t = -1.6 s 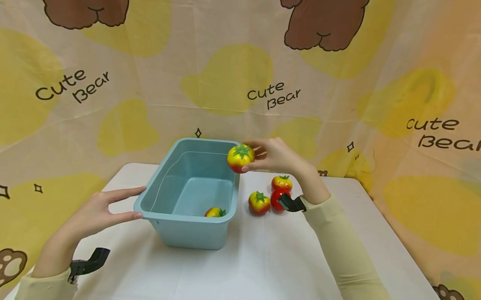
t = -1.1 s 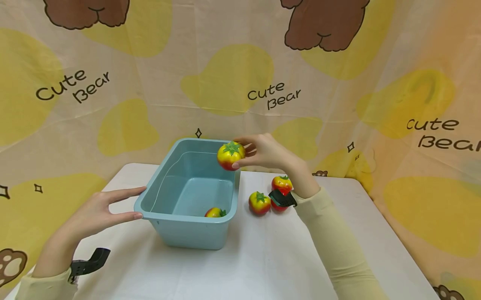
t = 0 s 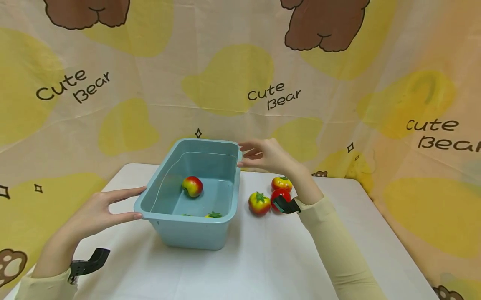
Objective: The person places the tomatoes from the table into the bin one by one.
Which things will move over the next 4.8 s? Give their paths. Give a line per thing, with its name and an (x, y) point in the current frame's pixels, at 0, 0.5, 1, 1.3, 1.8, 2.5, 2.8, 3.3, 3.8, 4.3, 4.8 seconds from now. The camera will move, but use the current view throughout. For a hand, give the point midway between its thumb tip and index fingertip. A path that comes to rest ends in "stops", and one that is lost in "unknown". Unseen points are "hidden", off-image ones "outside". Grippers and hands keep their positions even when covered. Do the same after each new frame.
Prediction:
right hand: (235, 157) (250, 164) (262, 171) (267, 176) (274, 183) (284, 191) (286, 195) (286, 197) (283, 198) stops

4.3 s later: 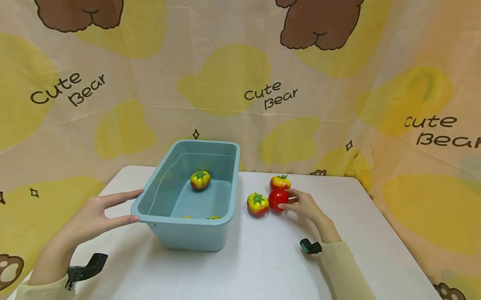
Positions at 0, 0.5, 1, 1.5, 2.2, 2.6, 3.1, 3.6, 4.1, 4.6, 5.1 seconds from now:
red tomato: (279, 200) (278, 200) (279, 201) (284, 199) (290, 195) (291, 191) (291, 187) (290, 182) (287, 178) (281, 175) (274, 171)
right hand: (279, 199) (279, 199) (280, 200) (284, 198) (290, 194) unknown

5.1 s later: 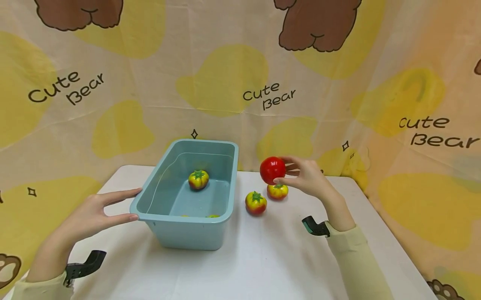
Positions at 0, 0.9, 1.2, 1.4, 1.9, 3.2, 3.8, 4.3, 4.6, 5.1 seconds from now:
red tomato: (273, 170) (258, 163) (250, 160) (245, 158) (233, 156) (217, 189) stops
right hand: (274, 172) (260, 163) (253, 160) (247, 158) (236, 155) (213, 152) (232, 160) (243, 163) (249, 167) (255, 175)

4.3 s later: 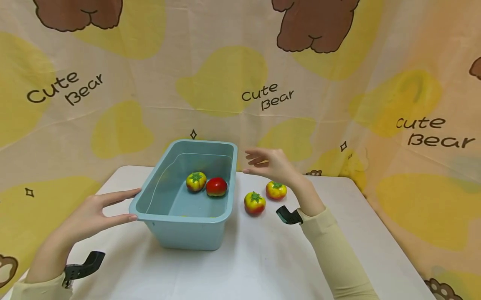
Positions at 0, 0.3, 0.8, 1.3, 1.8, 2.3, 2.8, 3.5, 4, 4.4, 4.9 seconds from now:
right hand: (241, 163) (247, 167) (254, 175) (256, 184) (261, 191) (262, 199) (260, 202) (254, 203) stops

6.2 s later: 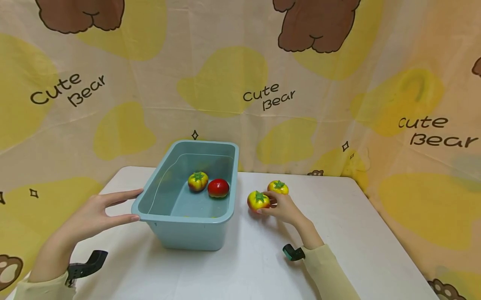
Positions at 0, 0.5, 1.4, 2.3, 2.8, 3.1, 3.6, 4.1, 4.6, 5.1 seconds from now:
yellow and red tomato: (259, 202) (259, 200) (262, 197) (265, 190) (264, 184) (262, 181) (257, 175) (249, 171) (239, 167) (231, 163)
right hand: (258, 203) (258, 201) (262, 199) (265, 193) (262, 186) (260, 183) (256, 178) (249, 174) (238, 169) (230, 164)

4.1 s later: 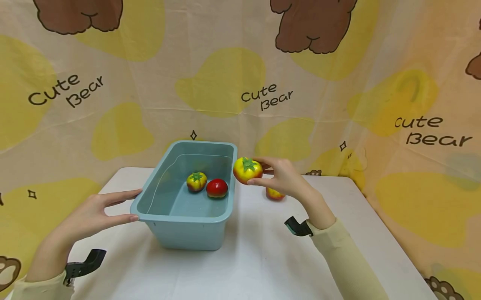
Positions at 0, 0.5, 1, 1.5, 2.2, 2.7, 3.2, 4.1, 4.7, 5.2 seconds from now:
yellow and red tomato: (247, 171) (237, 166) (229, 162) (219, 158) (198, 203) stops
right hand: (247, 173) (236, 169) (228, 163) (219, 160) (221, 159) (236, 161) (253, 167) (275, 176) (281, 181) (283, 186)

